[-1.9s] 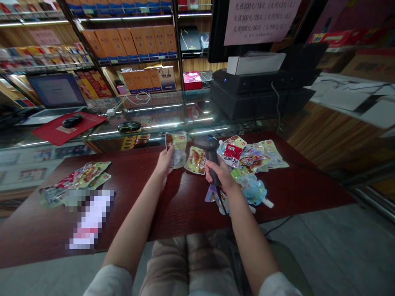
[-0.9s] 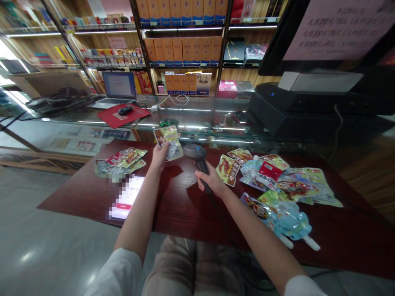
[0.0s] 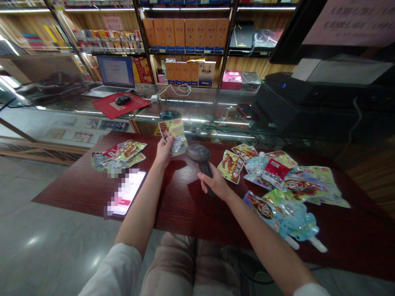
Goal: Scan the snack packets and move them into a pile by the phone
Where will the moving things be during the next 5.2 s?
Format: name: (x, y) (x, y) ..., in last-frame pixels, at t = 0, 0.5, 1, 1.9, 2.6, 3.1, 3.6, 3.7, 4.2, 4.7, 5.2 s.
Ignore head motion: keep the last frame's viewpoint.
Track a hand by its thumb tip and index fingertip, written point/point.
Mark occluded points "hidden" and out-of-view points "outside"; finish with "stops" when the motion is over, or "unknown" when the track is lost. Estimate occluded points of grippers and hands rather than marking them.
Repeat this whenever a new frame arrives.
black handheld barcode scanner: (202, 161) (201, 158) (171, 153) (158, 154) (237, 167) (263, 174) (267, 175) (267, 175) (266, 176) (256, 164) (246, 159)
yellow snack packet: (173, 136) (174, 138) (145, 143) hidden (121, 155) stops
yellow snack packet: (231, 166) (231, 166) (231, 166) (231, 166) (231, 164) (231, 163) (229, 163) (230, 160) (214, 152) (217, 149) (209, 157)
left hand: (173, 137)/(173, 136) (175, 139)/(174, 137) (140, 142)/(136, 141) unknown
right hand: (198, 173)/(199, 168) (196, 171)/(198, 165) (163, 165)/(172, 161) (150, 166)/(160, 162) (227, 172)/(232, 170) (254, 182)/(259, 180) (259, 184)/(261, 181) (259, 184)/(262, 182) (258, 185)/(261, 183) (248, 173)/(251, 169) (235, 169)/(237, 162)

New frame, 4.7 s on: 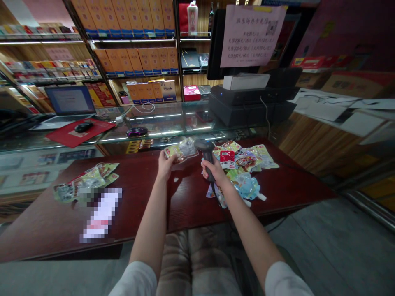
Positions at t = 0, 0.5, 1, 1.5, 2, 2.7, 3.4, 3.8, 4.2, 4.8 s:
black handheld barcode scanner: (207, 153) (201, 151) (199, 152) (202, 155) (176, 161) (174, 164) (175, 163) (175, 156) (166, 156) (140, 159)
yellow snack packet: (181, 150) (176, 159) (183, 160) (168, 155) (148, 153) (146, 152) (147, 152) (149, 155) (137, 163) (84, 185)
left hand: (176, 154)/(171, 150) (168, 150)/(169, 152) (180, 156)/(179, 151) (168, 153)/(165, 149) (148, 152)/(144, 149) (145, 151)/(142, 148) (147, 152)/(144, 148) (148, 154)/(145, 154) (133, 160)/(128, 160) (77, 181)/(72, 184)
right hand: (203, 161)/(206, 158) (195, 161)/(197, 156) (191, 164)/(195, 157) (194, 164)/(197, 157) (172, 173)/(174, 168) (170, 175)/(173, 171) (170, 173)/(175, 167) (169, 164)/(177, 161) (160, 160)/(166, 158) (136, 165)/(142, 166)

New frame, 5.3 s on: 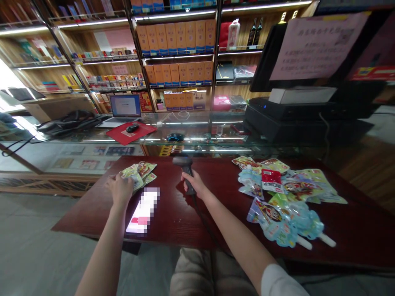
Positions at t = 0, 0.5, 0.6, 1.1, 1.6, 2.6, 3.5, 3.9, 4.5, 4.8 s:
black handheld barcode scanner: (186, 166) (218, 161) (228, 162) (265, 168) (266, 170) (258, 167) (218, 166) stops
light blue spouted pouch: (251, 182) (251, 182) (251, 182) (247, 179) (243, 178) (224, 162) (205, 174) (188, 166) (187, 164) (189, 161)
left hand: (132, 177)/(125, 174) (200, 173)/(200, 172) (211, 175)/(212, 173) (250, 183)/(240, 177) (247, 182)/(235, 174) (222, 163)/(217, 161) (198, 166)/(205, 170) (178, 161)/(192, 161) (180, 162)/(191, 161) (193, 168)/(182, 157)
right hand: (183, 173)/(185, 173) (214, 169)/(217, 168) (225, 169)/(227, 169) (259, 172)/(261, 175) (261, 173)/(262, 174) (255, 173)/(257, 174) (216, 170)/(216, 169) (217, 172)/(218, 172) stops

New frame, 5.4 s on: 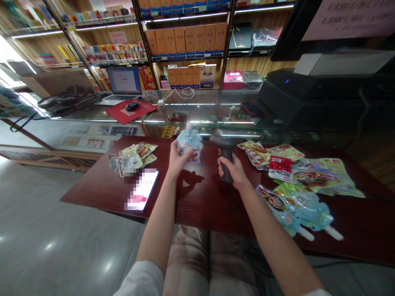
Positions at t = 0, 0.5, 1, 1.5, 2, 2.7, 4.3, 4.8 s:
black handheld barcode scanner: (225, 150) (224, 149) (213, 155) (214, 153) (210, 156) (210, 156) (195, 151) (201, 148)
light blue spouted pouch: (190, 143) (185, 142) (183, 138) (187, 139) (185, 139) (187, 141) (141, 157) (143, 157)
left hand: (192, 151)/(182, 141) (189, 149)/(180, 144) (187, 147)/(177, 140) (188, 147)/(184, 142) (189, 148)/(183, 141) (191, 149)/(184, 141) (133, 162)/(128, 157) (142, 159)/(135, 153)
right hand: (220, 158)/(223, 157) (219, 158)/(222, 157) (209, 164)/(214, 163) (210, 163)/(209, 160) (205, 166)/(205, 163) (205, 166)/(205, 163) (191, 159)/(192, 155) (196, 157)/(196, 153)

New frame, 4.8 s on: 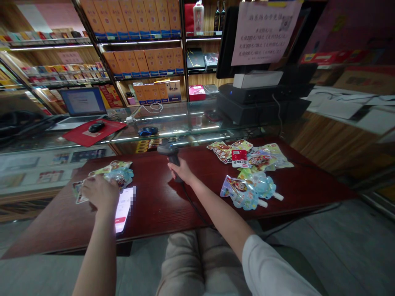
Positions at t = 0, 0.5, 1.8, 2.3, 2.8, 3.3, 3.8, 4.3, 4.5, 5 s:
black handheld barcode scanner: (172, 155) (209, 145) (229, 147) (229, 148) (228, 149) (227, 149) (227, 148) (222, 150) (220, 151) (210, 154)
yellow snack packet: (217, 146) (217, 146) (210, 151) (210, 151) (208, 148) (196, 153) (190, 153) (186, 151) (182, 152) (169, 152)
left hand: (114, 178)/(105, 174) (198, 163)/(198, 159) (223, 163)/(224, 154) (219, 158)/(219, 154) (209, 153)/(210, 149) (195, 155)/(192, 154) (193, 157)/(189, 153) (187, 157)/(183, 152) (184, 158)/(180, 153) (169, 161)/(167, 156)
right hand: (168, 164)/(169, 161) (205, 152)/(204, 149) (223, 152)/(225, 153) (224, 152)/(226, 154) (224, 153)/(224, 152) (223, 154)/(225, 154) (223, 153)/(224, 154) (219, 154)/(218, 153) (216, 157)/(215, 155) (207, 162)/(208, 161)

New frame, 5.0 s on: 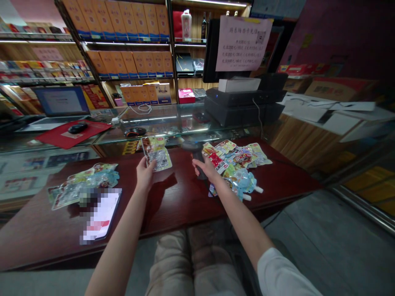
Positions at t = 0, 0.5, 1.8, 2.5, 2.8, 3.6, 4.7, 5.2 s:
black handheld barcode scanner: (196, 153) (174, 151) (166, 163) (165, 164) (163, 163) (129, 168) (134, 162) (183, 146)
yellow snack packet: (157, 153) (133, 152) (132, 153) (132, 153) (130, 153) (81, 178) (71, 183) (79, 182)
left hand: (156, 160)/(154, 156) (135, 159)/(134, 155) (133, 160)/(133, 156) (134, 160)/(134, 156) (132, 161)/(132, 158) (80, 181)/(79, 181) (81, 186)/(85, 183) (149, 165)/(151, 164)
right hand: (193, 160)/(194, 160) (172, 161)/(175, 159) (162, 173)/(164, 170) (162, 173)/(164, 171) (160, 174)/(163, 171) (122, 177)/(131, 173) (130, 172)/(138, 169) (179, 154)/(184, 152)

